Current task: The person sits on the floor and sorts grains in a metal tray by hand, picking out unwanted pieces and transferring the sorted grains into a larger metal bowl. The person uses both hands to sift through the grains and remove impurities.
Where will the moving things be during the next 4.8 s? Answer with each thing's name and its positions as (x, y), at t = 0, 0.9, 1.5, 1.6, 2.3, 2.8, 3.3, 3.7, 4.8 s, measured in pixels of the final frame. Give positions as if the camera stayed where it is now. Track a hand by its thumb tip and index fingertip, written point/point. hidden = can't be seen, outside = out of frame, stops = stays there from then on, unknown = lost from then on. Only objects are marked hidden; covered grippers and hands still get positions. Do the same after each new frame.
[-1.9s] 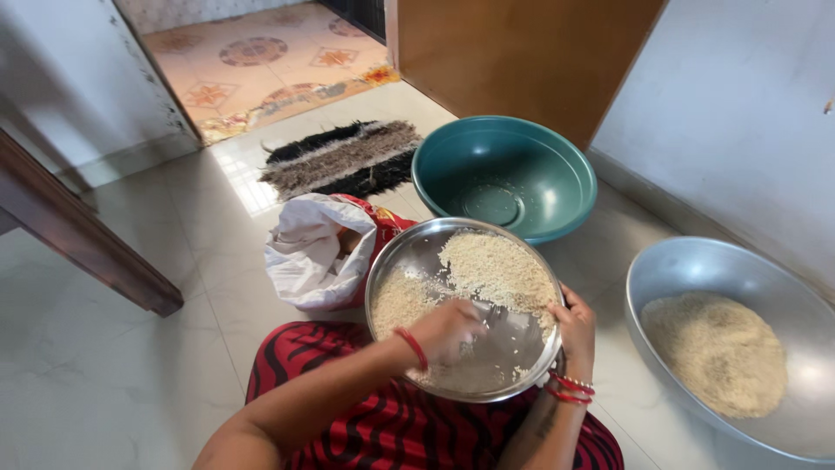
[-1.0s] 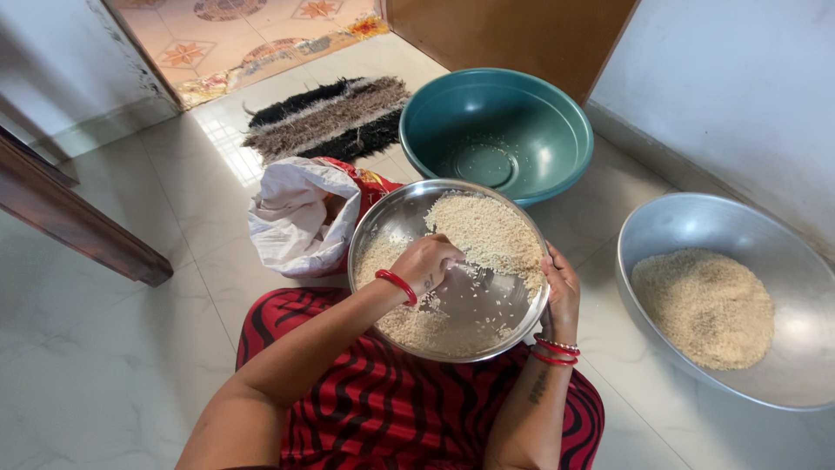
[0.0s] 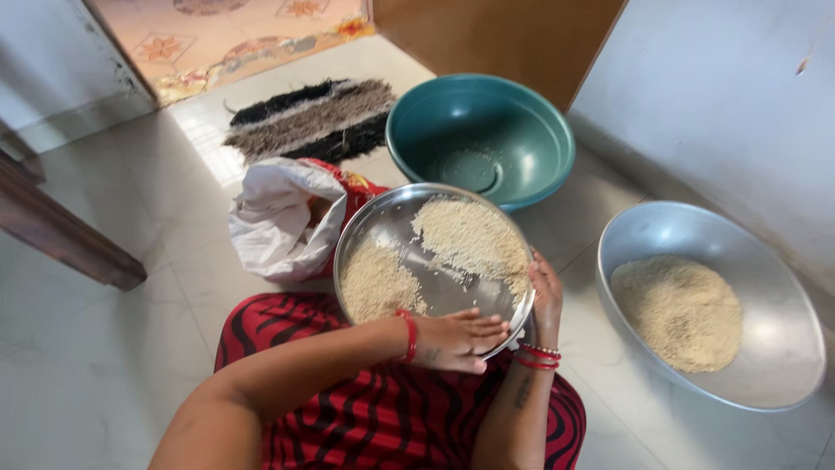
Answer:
left hand: (486, 367)/(508, 334) (517, 297)/(526, 291) (463, 271)/(479, 269) (462, 263)/(480, 266) (457, 322)/(454, 320) (462, 289)/(450, 289) (482, 243)/(486, 247) (478, 262)/(486, 261) (480, 278)/(486, 273)

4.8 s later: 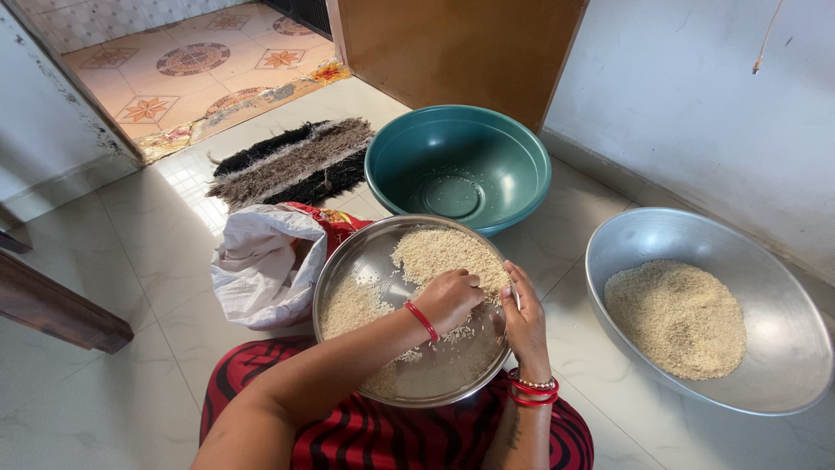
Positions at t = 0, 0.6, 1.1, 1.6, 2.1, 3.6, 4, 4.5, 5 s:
left hand: (466, 310)/(472, 304) (470, 290)/(475, 288) (461, 305)/(470, 299) (465, 284)/(471, 283) (465, 306)/(470, 303) (463, 316)/(466, 315) (469, 314)/(469, 309) (467, 214)/(465, 197) (447, 293)/(453, 290)

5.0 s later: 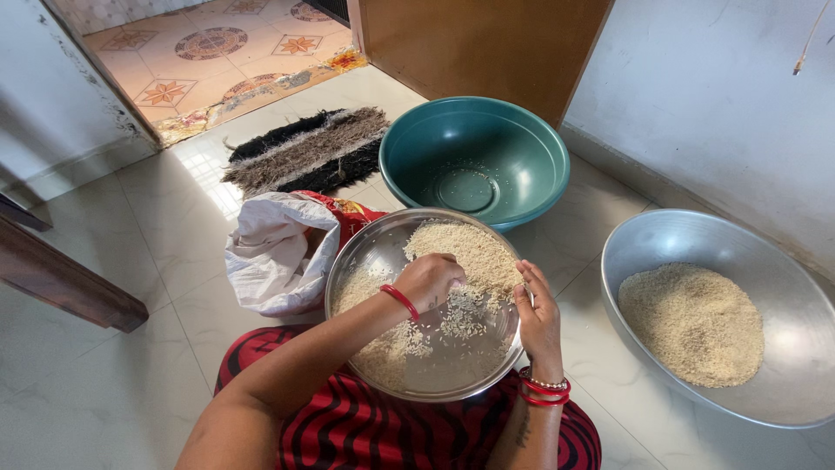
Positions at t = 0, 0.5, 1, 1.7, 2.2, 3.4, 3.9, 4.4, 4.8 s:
left hand: (458, 286)/(465, 284) (440, 284)/(446, 284) (448, 285)/(460, 282) (449, 308)/(458, 309) (443, 321)/(450, 314) (448, 309)/(441, 313) (441, 310)/(458, 304) (443, 307)/(455, 310) (448, 309)/(454, 312)

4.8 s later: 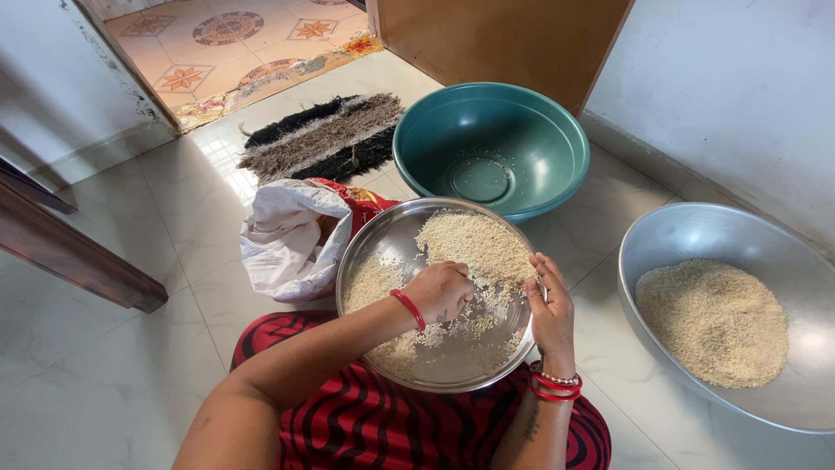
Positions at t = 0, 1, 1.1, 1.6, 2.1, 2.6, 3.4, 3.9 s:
left hand: (461, 297)/(466, 301) (467, 305)/(458, 302) (476, 243)/(469, 243) (452, 272)/(451, 281) (442, 289)/(441, 296) (459, 253)/(454, 265) (471, 314)/(473, 308) (457, 298)/(462, 295)

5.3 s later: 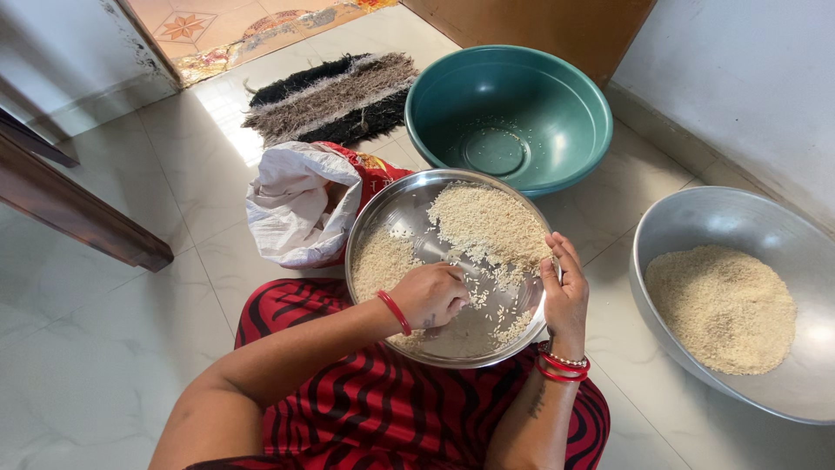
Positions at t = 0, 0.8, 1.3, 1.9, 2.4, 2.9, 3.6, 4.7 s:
left hand: (457, 300)/(463, 305) (488, 216)/(485, 189) (451, 307)/(450, 307) (451, 298)/(451, 301) (448, 298)/(447, 302) (451, 306)/(450, 300) (487, 193)/(491, 187) (448, 266)/(473, 265)

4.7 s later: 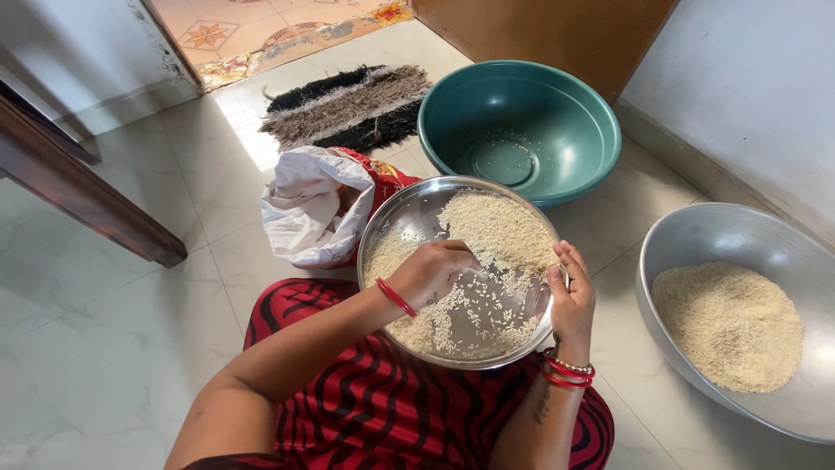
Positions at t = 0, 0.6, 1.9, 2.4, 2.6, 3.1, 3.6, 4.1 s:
left hand: (458, 270)/(483, 269) (512, 341)/(522, 331) (496, 331)/(506, 281) (545, 342)/(555, 300) (517, 354)/(540, 329) (489, 281)/(493, 280) (481, 272)/(491, 273) (480, 264)/(496, 258)

